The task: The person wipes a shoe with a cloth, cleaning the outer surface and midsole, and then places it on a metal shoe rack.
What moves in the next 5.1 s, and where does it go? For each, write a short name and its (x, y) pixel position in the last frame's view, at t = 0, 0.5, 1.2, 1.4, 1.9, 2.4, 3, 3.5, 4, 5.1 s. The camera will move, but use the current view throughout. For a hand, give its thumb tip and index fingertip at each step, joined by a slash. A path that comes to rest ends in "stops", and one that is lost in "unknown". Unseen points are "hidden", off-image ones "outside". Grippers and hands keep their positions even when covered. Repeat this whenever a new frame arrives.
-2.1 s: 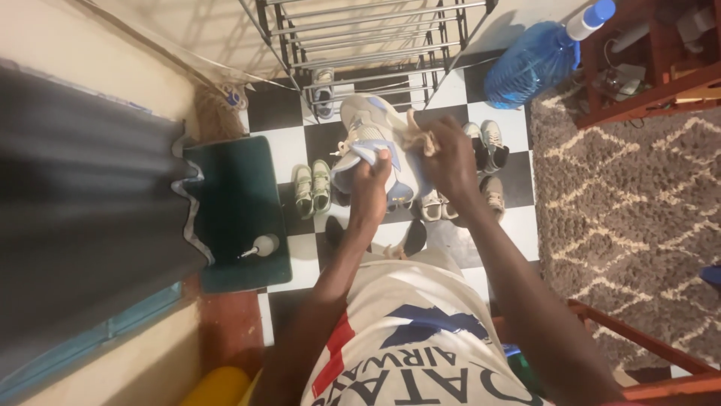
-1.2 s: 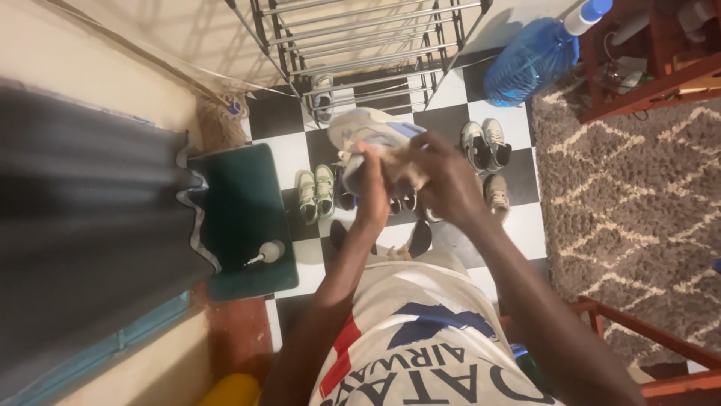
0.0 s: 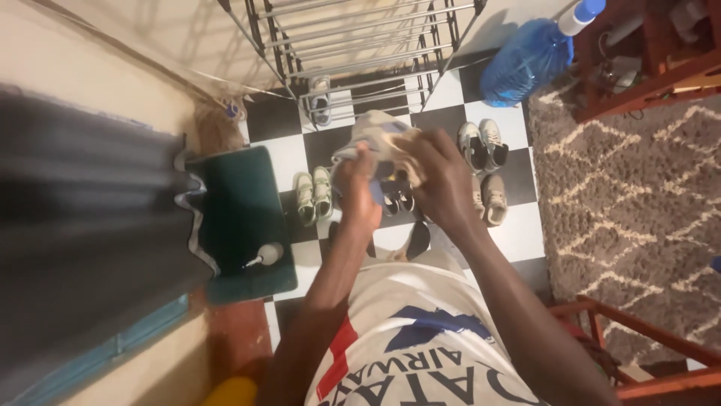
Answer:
white and light blue sneaker: (377, 147) (365, 139) (368, 138) (376, 134) (369, 135) (362, 154) (372, 157) (368, 157) (363, 165) (362, 157)
beige cleaning cloth: (406, 156) (417, 140) (420, 159) (418, 136) (418, 157) (405, 177) (408, 137) (415, 173) (411, 184) (393, 149)
left hand: (361, 145)/(369, 141) (353, 139)/(361, 136) (374, 150)/(382, 149) (387, 152)/(393, 153) (372, 148)/(378, 150) (352, 154)/(362, 158) (359, 154)/(362, 158) (353, 153)/(359, 156) (324, 156)/(351, 146) (350, 148)/(365, 145)
right hand: (408, 172)/(400, 144) (415, 148)/(420, 138) (423, 164)/(421, 150) (419, 145)/(428, 133) (411, 163)/(418, 150) (407, 186)/(409, 170) (400, 145)/(411, 145) (409, 180)/(417, 173) (406, 189)/(410, 177) (403, 161)/(395, 139)

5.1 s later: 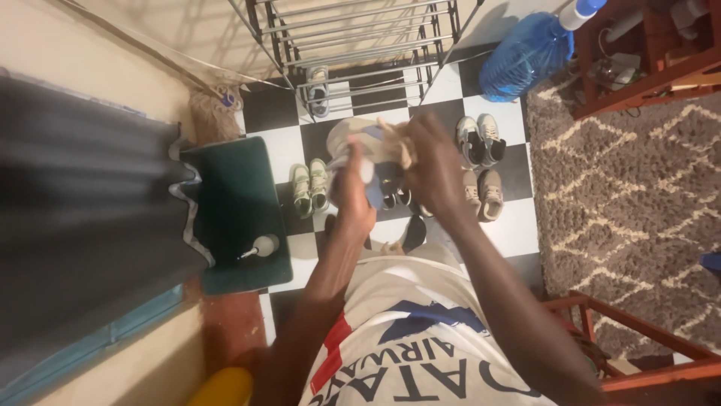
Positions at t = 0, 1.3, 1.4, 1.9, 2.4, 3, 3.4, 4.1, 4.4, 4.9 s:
white and light blue sneaker: (363, 152) (359, 127) (366, 127) (364, 130) (369, 134) (372, 142) (376, 141) (359, 136) (355, 132) (347, 139)
beige cleaning cloth: (394, 144) (390, 183) (389, 175) (420, 165) (396, 169) (424, 154) (416, 147) (416, 140) (414, 146) (418, 159)
left hand: (351, 143)/(365, 140) (347, 136)/(362, 129) (347, 133)/(370, 129) (329, 134)/(344, 119) (336, 141)/(352, 128) (348, 140)/(356, 135) (360, 143)/(370, 138) (405, 170)/(398, 164) (405, 175)/(397, 175) (382, 160)/(376, 155)
right hand: (404, 157)/(397, 134) (387, 185)/(387, 168) (384, 185)/(389, 169) (410, 169)/(415, 161) (398, 179)/(393, 160) (414, 157)/(417, 146) (415, 152)/(415, 137) (411, 150)/(416, 139) (416, 153)/(417, 141) (414, 169)/(413, 154)

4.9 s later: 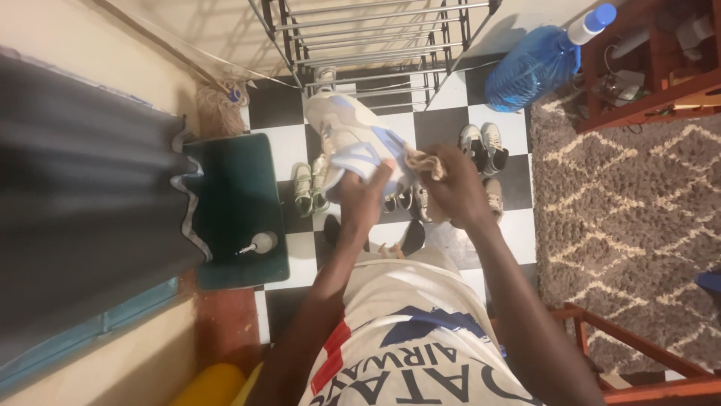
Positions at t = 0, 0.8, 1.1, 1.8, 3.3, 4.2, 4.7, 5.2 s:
white and light blue sneaker: (355, 140) (380, 138) (366, 145) (367, 145) (360, 129) (404, 125) (400, 119) (395, 122)
beige cleaning cloth: (425, 164) (402, 145) (399, 186) (418, 174) (429, 172) (402, 164) (411, 161) (398, 166)
left hand: (389, 162)/(383, 157) (377, 161)/(387, 180) (349, 154)/(373, 155) (360, 150)/(371, 147) (400, 155)/(397, 133) (366, 134)/(390, 128) (364, 129)/(384, 117) (358, 131)/(384, 126)
right hand: (420, 173)/(420, 158) (397, 151)/(394, 134) (405, 198)/(393, 174) (416, 186)/(415, 169) (423, 174)/(426, 168) (408, 172)/(404, 145) (409, 162)/(407, 144) (406, 177)/(396, 155)

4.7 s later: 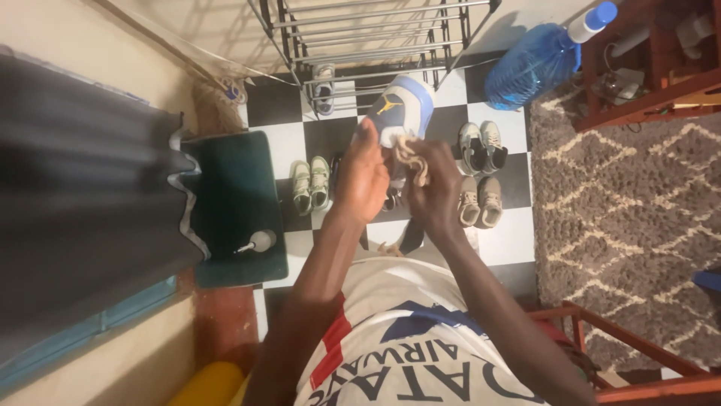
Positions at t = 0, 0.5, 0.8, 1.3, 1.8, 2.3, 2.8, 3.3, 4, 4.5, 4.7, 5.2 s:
white and light blue sneaker: (399, 116) (394, 119) (404, 118) (384, 120) (381, 132) (378, 135) (381, 142) (381, 137) (390, 138) (376, 139) (373, 148) (361, 139)
beige cleaning cloth: (410, 158) (396, 163) (398, 155) (419, 152) (427, 148) (422, 136) (432, 139) (422, 134) (453, 171) (473, 132) (422, 146) (482, 113)
left hand: (363, 126)/(383, 114) (356, 128)/(382, 123) (355, 127)/(396, 127) (363, 137)/(365, 126) (358, 144)/(366, 136) (341, 138)/(369, 128) (339, 144)/(368, 131) (354, 146)/(369, 131) (336, 142)/(359, 126) (390, 160)/(390, 175) (409, 178)/(394, 206) (381, 161)/(382, 187)
right hand: (407, 159)/(406, 141) (404, 174)/(394, 152) (391, 159)/(391, 136) (412, 158)/(418, 154) (421, 149)/(428, 150) (416, 139)/(420, 126) (426, 135)/(435, 132) (415, 132)/(425, 139) (472, 146)/(459, 142) (465, 128)/(468, 121) (425, 145)/(427, 130) (481, 120)/(482, 105)

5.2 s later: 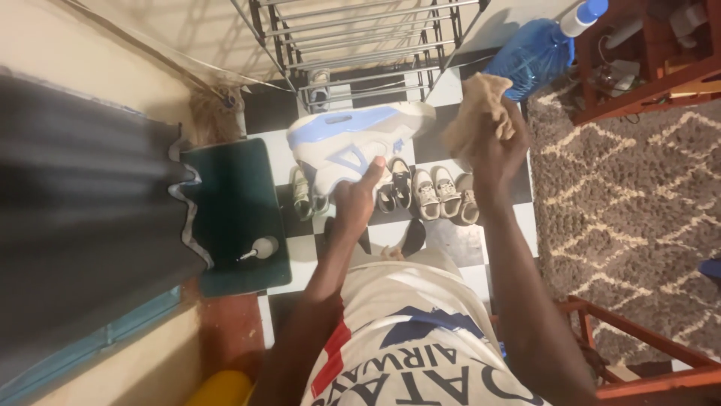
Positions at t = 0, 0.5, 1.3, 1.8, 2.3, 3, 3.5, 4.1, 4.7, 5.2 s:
white and light blue sneaker: (358, 141) (364, 145) (360, 147) (358, 150) (357, 146) (366, 148) (371, 152) (369, 152) (377, 155) (407, 149)
beige cleaning cloth: (478, 111) (395, 140) (441, 135) (408, 131) (421, 124) (414, 148) (439, 138) (437, 129) (460, 125) (479, 95)
left hand: (379, 162)/(381, 188) (392, 171)/(386, 195) (374, 164)/(379, 156) (384, 175)/(389, 165) (379, 162)/(381, 153) (379, 167)/(384, 157) (393, 172)/(397, 165) (388, 172)/(391, 167) (388, 172)/(395, 164) (384, 135)/(416, 136)
right hand: (477, 117)/(478, 102) (417, 161)/(406, 137) (459, 128)/(448, 112) (398, 150)/(386, 131) (410, 139)/(410, 118) (424, 163)/(413, 143) (423, 142)/(427, 123) (436, 149)/(434, 122) (458, 135)/(457, 117) (474, 102)/(488, 80)

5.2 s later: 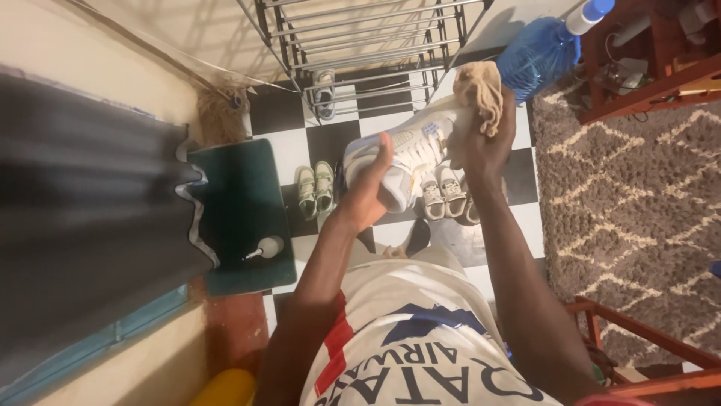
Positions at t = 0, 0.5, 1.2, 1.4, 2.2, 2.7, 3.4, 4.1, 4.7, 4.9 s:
white and light blue sneaker: (408, 150) (397, 149) (392, 144) (393, 133) (371, 131) (390, 124) (373, 108) (386, 103) (352, 114) (370, 123)
beige cleaning cloth: (479, 96) (425, 96) (435, 134) (429, 123) (395, 149) (438, 61) (406, 192) (454, 153) (458, 147) (437, 126)
left hand: (384, 136)/(417, 137) (367, 156)/(396, 142) (369, 157)/(388, 142) (361, 146)/(384, 130) (327, 151)/(360, 140) (363, 167)/(385, 148) (342, 154)/(362, 135) (387, 151)/(404, 141) (372, 151)/(376, 147) (391, 168)/(397, 162)
right hand: (475, 102)/(488, 80) (416, 122)/(424, 93) (443, 158)/(431, 134) (438, 154)/(427, 124) (394, 177)/(408, 137) (442, 68)/(442, 55) (427, 152)/(385, 146) (427, 134)/(406, 131) (460, 146)/(463, 138) (431, 142)/(440, 126)

